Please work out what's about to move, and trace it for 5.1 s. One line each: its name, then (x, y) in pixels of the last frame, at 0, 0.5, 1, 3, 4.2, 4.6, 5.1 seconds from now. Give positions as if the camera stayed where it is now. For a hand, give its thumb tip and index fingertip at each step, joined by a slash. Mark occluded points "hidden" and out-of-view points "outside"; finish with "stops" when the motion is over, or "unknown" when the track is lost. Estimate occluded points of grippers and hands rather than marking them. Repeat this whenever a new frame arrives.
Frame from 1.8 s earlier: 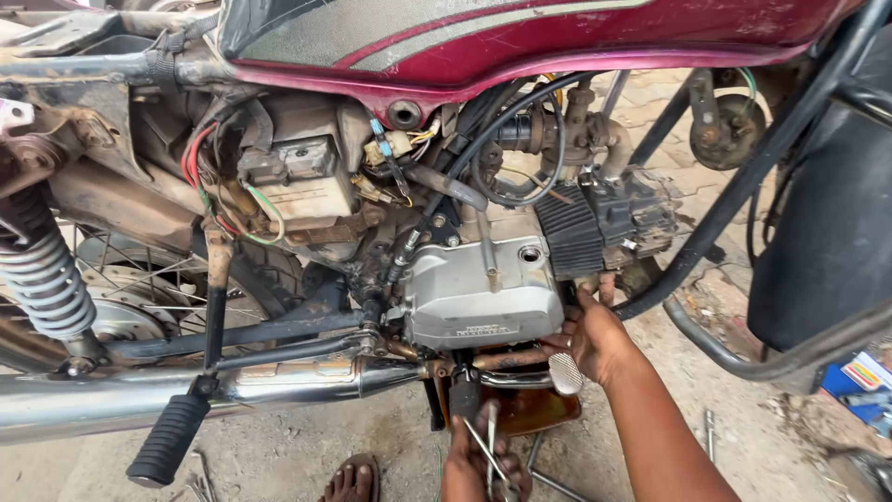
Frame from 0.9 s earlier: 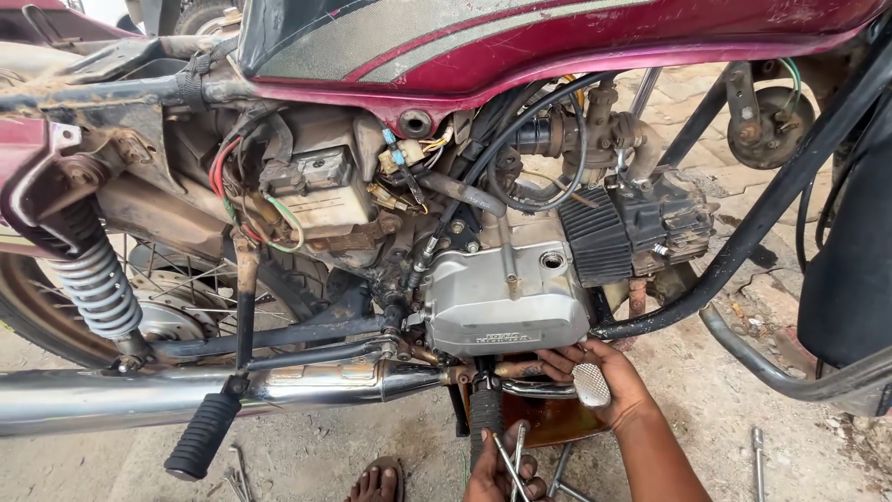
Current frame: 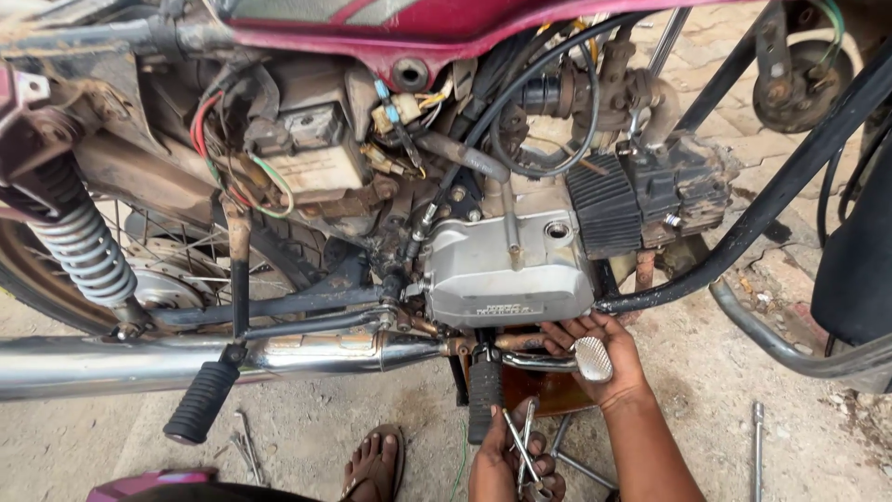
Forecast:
bunch of long steel bolts: (525, 448) (529, 453) (527, 455) (533, 468) (521, 467) (499, 438) (468, 428)
left hand: (491, 411)/(532, 408) (494, 412)/(534, 409) (493, 414)/(535, 414) (507, 434)/(546, 445) (506, 414)/(545, 430) (471, 386)/(515, 392) (446, 382)/(471, 402)
right hand: (597, 312)/(568, 305) (593, 313)/(566, 305) (591, 312)/(565, 304) (558, 321)/(583, 303) (565, 312)/(573, 308) (642, 363)/(647, 353) (547, 364)/(532, 355)

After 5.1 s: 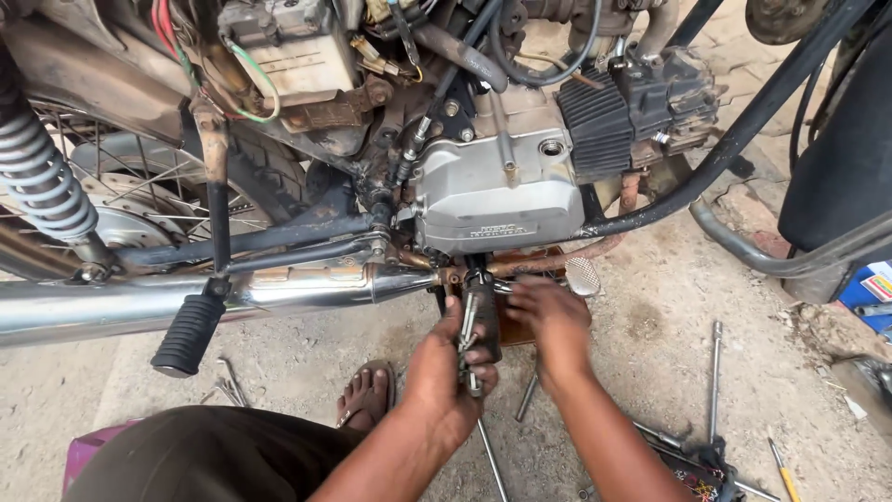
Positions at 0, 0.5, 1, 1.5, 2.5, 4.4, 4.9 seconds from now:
bunch of long steel bolts: (468, 342) (420, 365) (416, 353) (428, 361) (437, 365) hidden hidden
brown rectangular oil tray: (513, 314) (513, 314) (513, 314) (513, 314) (535, 303) (491, 304) (491, 304)
left hand: (447, 301)/(471, 318) (406, 322)/(437, 320) (396, 322)/(426, 329) (414, 329)/(433, 343) (435, 331)/(454, 341) (396, 232)/(436, 221) (392, 235)/(436, 224)
right hand: (537, 289)/(523, 282) (492, 249)/(494, 248) (501, 280)/(507, 273) (442, 390)/(452, 362) (580, 312)/(572, 338) unknown

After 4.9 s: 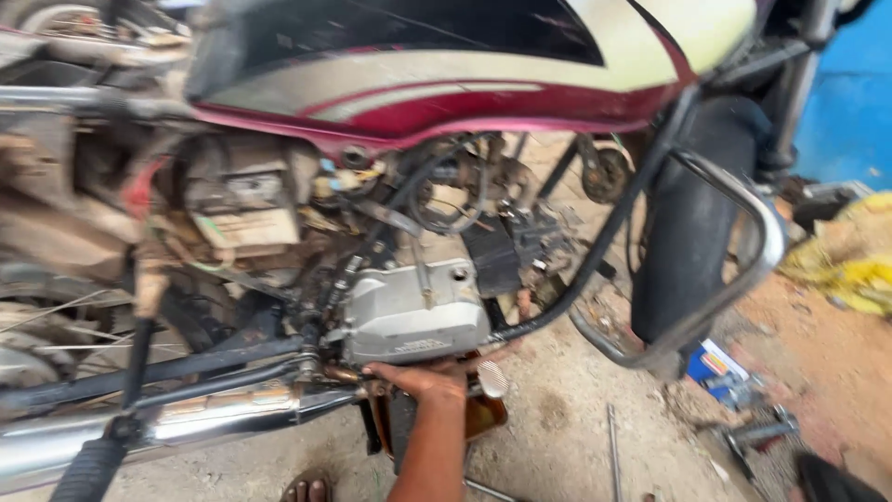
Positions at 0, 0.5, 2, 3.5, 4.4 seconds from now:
bunch of long steel bolts: hidden outside (544, 409) (520, 387) (515, 387)
left hand: (361, 373)/(396, 350) (366, 376)/(410, 331) (334, 346)/(334, 358) (341, 345)/(326, 344) (334, 350)/(313, 346)

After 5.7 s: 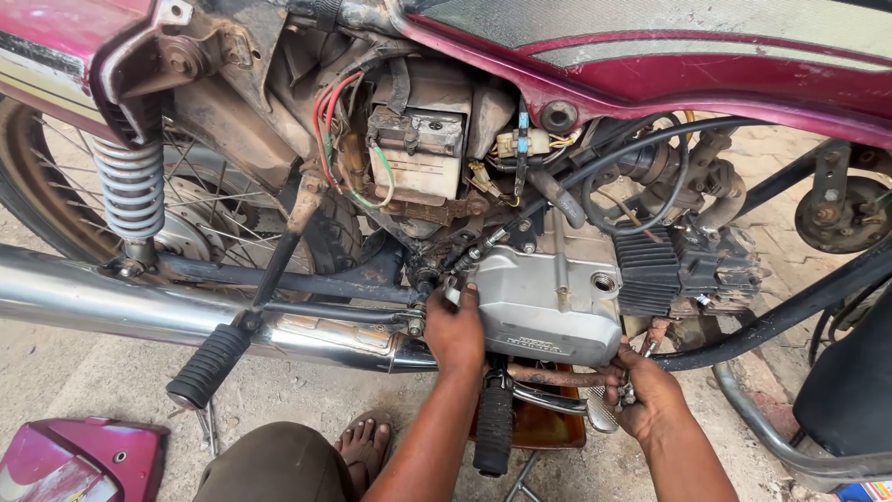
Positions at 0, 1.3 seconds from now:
left hand: (470, 292)/(446, 286) (482, 285)/(461, 313)

